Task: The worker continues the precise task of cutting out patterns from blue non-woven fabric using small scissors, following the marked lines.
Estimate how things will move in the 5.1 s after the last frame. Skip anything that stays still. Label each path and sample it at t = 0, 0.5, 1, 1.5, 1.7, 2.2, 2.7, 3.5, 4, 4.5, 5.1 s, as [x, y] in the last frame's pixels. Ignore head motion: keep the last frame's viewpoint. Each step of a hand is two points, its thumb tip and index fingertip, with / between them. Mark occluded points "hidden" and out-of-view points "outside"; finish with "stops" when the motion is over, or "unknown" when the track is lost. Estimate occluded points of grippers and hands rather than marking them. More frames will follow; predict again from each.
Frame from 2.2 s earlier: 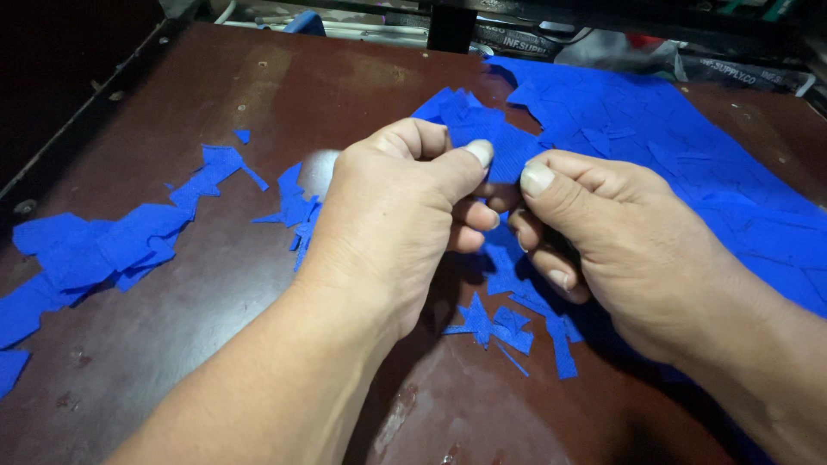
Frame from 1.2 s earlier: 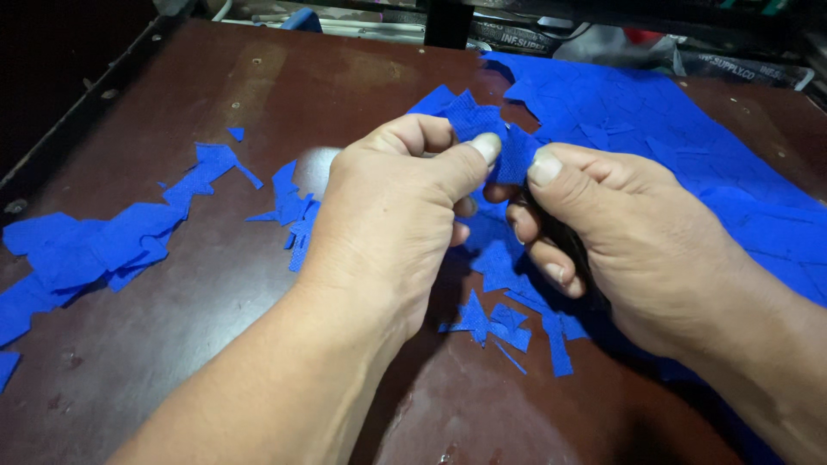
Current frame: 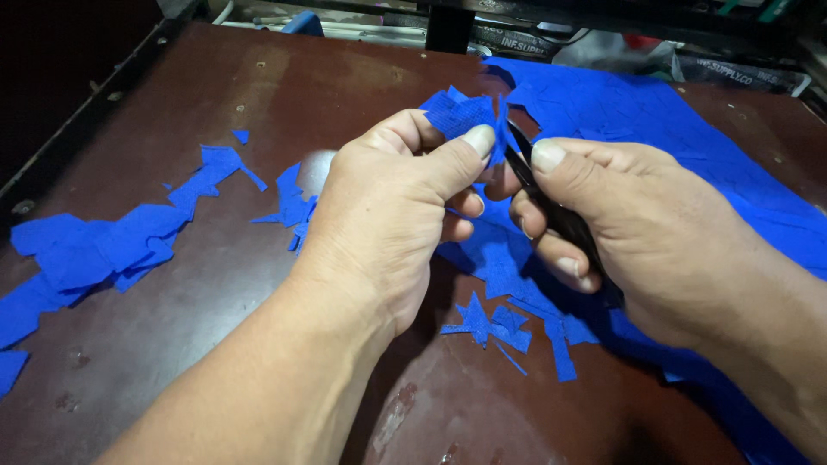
black thread snips: [561, 216] [573, 222] [575, 227] [565, 229] [568, 227] [585, 180] [592, 205] [568, 211] [610, 213] [546, 213] [545, 203]
small blue fabric piece: [472, 120] [490, 122] [495, 129] [499, 135] [500, 133] [510, 155] [486, 139] [452, 127] [423, 109] [439, 133] [414, 126]
large marked blue fabric sheet: [675, 150] [675, 150] [675, 150] [675, 150] [675, 150] [675, 150] [675, 150] [683, 157] [701, 141] [675, 143] [675, 143]
left hand: [491, 137]/[479, 149] [495, 138]/[468, 153] [506, 142]/[462, 161] [502, 151]/[468, 170] [499, 148]/[466, 166] [492, 158]/[475, 178] [480, 151]/[467, 166] [458, 143]/[451, 136] [432, 120]/[427, 120] [450, 133]/[441, 142] [405, 153]/[431, 131]
right hand: [532, 149]/[502, 200] [550, 142]/[495, 193] [545, 152]/[506, 199] [537, 157]/[505, 201] [552, 152]/[527, 220] [522, 184]/[540, 161] [606, 135]/[538, 152] [548, 144]/[505, 169] [591, 149]/[547, 176] [517, 145]/[468, 196] [505, 143]/[467, 194]

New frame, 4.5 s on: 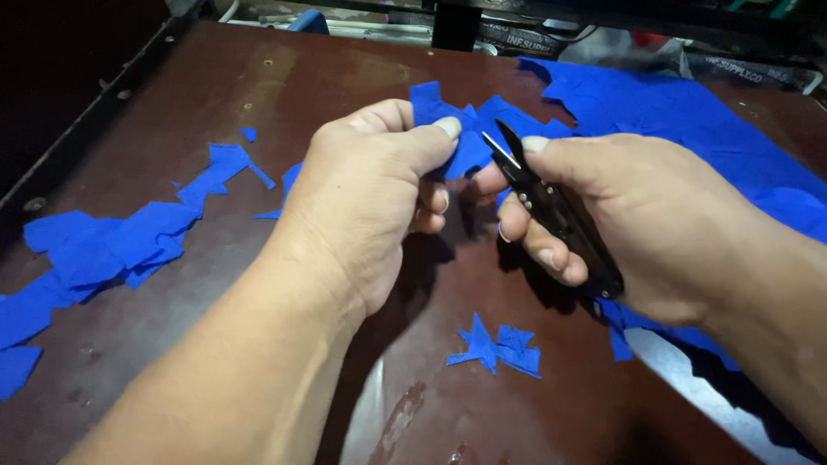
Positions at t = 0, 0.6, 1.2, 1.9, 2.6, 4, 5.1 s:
black thread snips: [556, 211] [555, 200] [543, 208] [542, 197] [529, 188] [547, 229] [537, 232]
small blue fabric piece: [448, 129] [424, 121] [407, 117] [415, 115] [448, 135] [459, 128] [473, 131]
left hand: [460, 129]/[451, 138] [414, 149]/[441, 127] [394, 96]/[416, 105] [441, 132]/[437, 134] [478, 150]/[455, 158] [441, 142]/[459, 132] [467, 142]/[468, 149]
right hand: [527, 141]/[477, 193] [515, 139]/[475, 191] [513, 139]/[465, 191] [504, 134]/[485, 164] [500, 120]/[480, 181] [535, 164]/[480, 199] [515, 161]/[483, 206]

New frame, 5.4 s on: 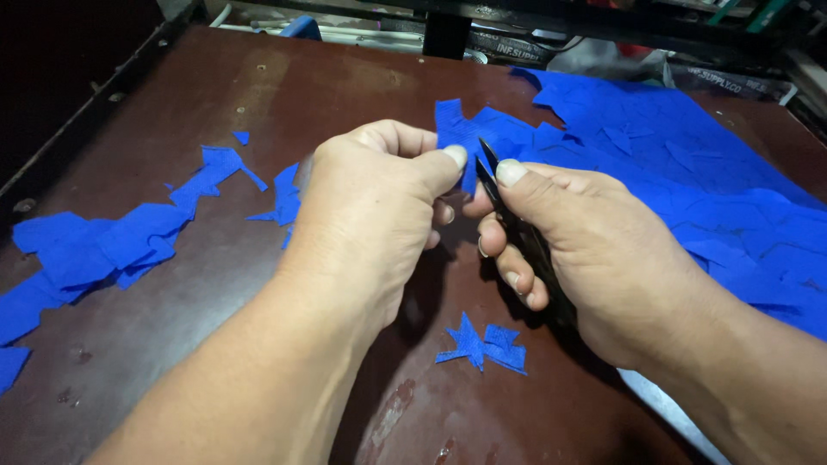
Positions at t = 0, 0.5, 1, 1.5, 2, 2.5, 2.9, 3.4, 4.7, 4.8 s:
small blue fabric piece: [459, 142] [447, 142] [449, 146] [450, 146] [459, 148] [457, 152] [448, 142] [443, 148] [452, 158] [455, 157]
left hand: [460, 150]/[450, 164] [462, 157]/[428, 176] [460, 159]/[428, 175] [458, 164]/[444, 178] [463, 176]/[428, 189] [470, 171]/[437, 192] [460, 161]/[435, 176] [421, 167]/[446, 166] [452, 141]/[436, 150] [451, 139]/[441, 148]
right hand: [502, 164]/[466, 205] [500, 176]/[468, 212] [502, 170]/[466, 211] [505, 167]/[469, 208] [499, 173]/[490, 220] [495, 171]/[492, 230] [509, 166]/[477, 207] [506, 177]/[460, 208] [504, 168]/[469, 214] [502, 170]/[470, 216]

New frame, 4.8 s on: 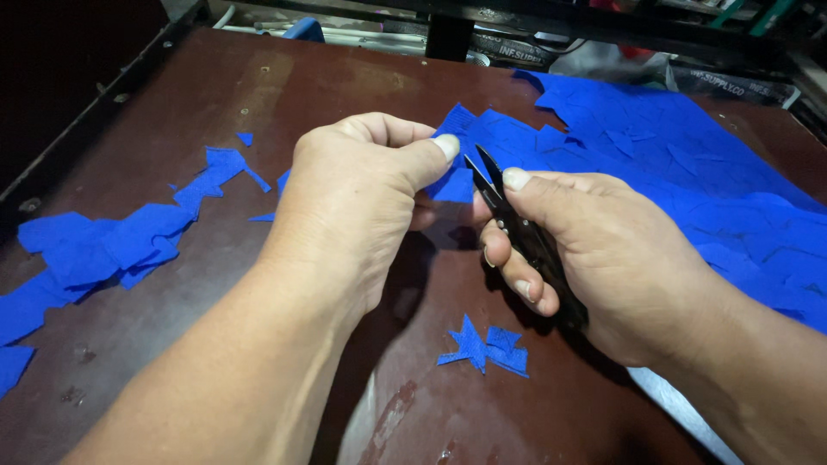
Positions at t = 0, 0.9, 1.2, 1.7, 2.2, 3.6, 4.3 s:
small blue fabric piece: [457, 158] [449, 151] [453, 148] [463, 161] [455, 152] [473, 173] [477, 181]
left hand: [454, 140]/[443, 149] [441, 130]/[436, 152] [445, 134]/[441, 151] [460, 146]/[450, 154] [445, 133]/[448, 145] [462, 171]/[446, 178] [463, 180]/[451, 184]
right hand: [504, 171]/[472, 216] [506, 173]/[466, 215] [506, 175]/[465, 220] [509, 176]/[494, 240] [508, 176]/[465, 220] [498, 177]/[498, 248] [498, 183]/[503, 248]

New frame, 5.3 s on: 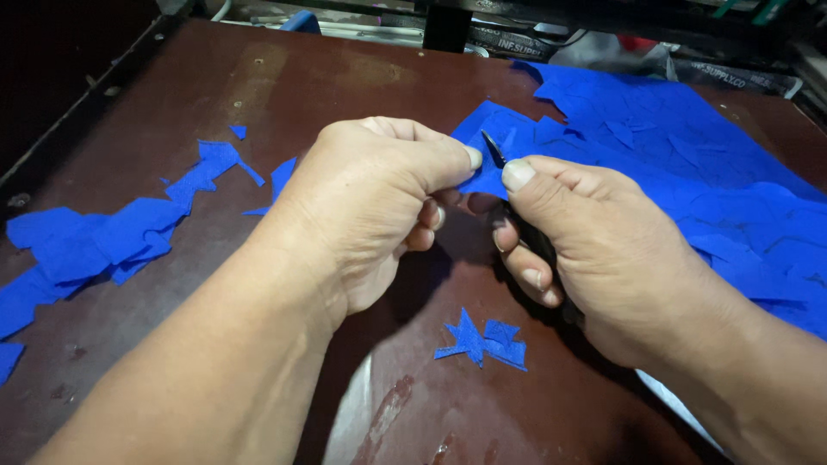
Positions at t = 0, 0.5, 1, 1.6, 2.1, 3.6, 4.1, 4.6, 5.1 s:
black thread snips: [529, 232] [528, 233] [541, 220] [533, 229] [522, 232] [533, 228] stops
small blue fabric piece: [483, 171] [483, 181] [446, 150] [457, 169] [462, 188] [487, 181] [468, 162] [472, 155] [488, 163]
left hand: [471, 162]/[448, 166] [476, 172]/[443, 176] [439, 119]/[429, 130] [461, 139]/[458, 149] [462, 165]/[469, 171] [486, 152]/[472, 161] [461, 133]/[450, 137] [471, 133]/[444, 131] [481, 129]/[468, 160]
right hand: [504, 163]/[504, 234] [500, 165]/[500, 238] [533, 154]/[491, 187] [520, 159]/[479, 196] [501, 170]/[482, 209] [517, 157]/[508, 217] [508, 163]/[484, 207] [508, 161]/[496, 228] [515, 158]/[502, 230]

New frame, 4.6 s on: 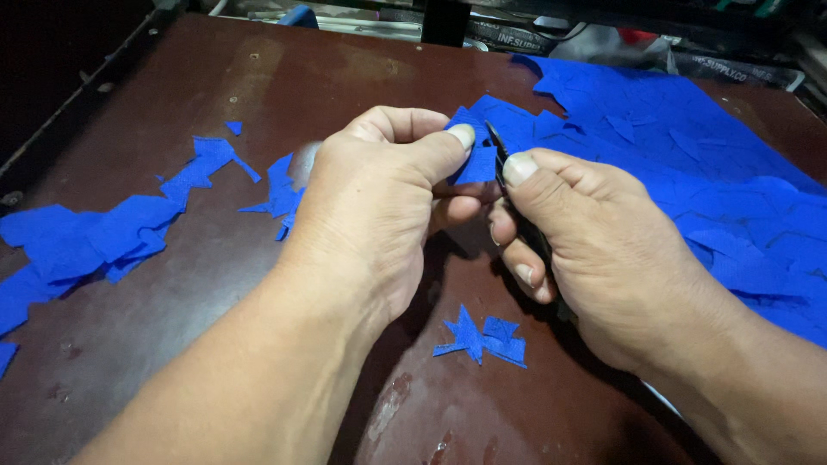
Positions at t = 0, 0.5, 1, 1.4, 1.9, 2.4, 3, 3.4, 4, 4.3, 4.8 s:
small blue fabric piece: [470, 150] [487, 158] [480, 149] [489, 165] [476, 136] [459, 143] [506, 140] [511, 147] stops
left hand: [469, 128]/[442, 125] [480, 124]/[467, 155] [474, 111]/[462, 153] [484, 126]/[473, 162] [468, 128]/[454, 133] [452, 139]/[446, 132] [491, 122]/[477, 135] [502, 128]/[486, 162] [495, 135]/[478, 157] [492, 130]/[477, 157] [506, 131]/[490, 161]
right hand: [507, 156]/[495, 223] [514, 152]/[501, 226] [515, 153]/[500, 220] [517, 153]/[508, 210] [518, 154]/[502, 222] [529, 159]/[481, 189] [528, 151]/[506, 205] [518, 149]/[499, 220] [519, 153]/[520, 220] [524, 145]/[506, 224] [521, 147]/[502, 218]

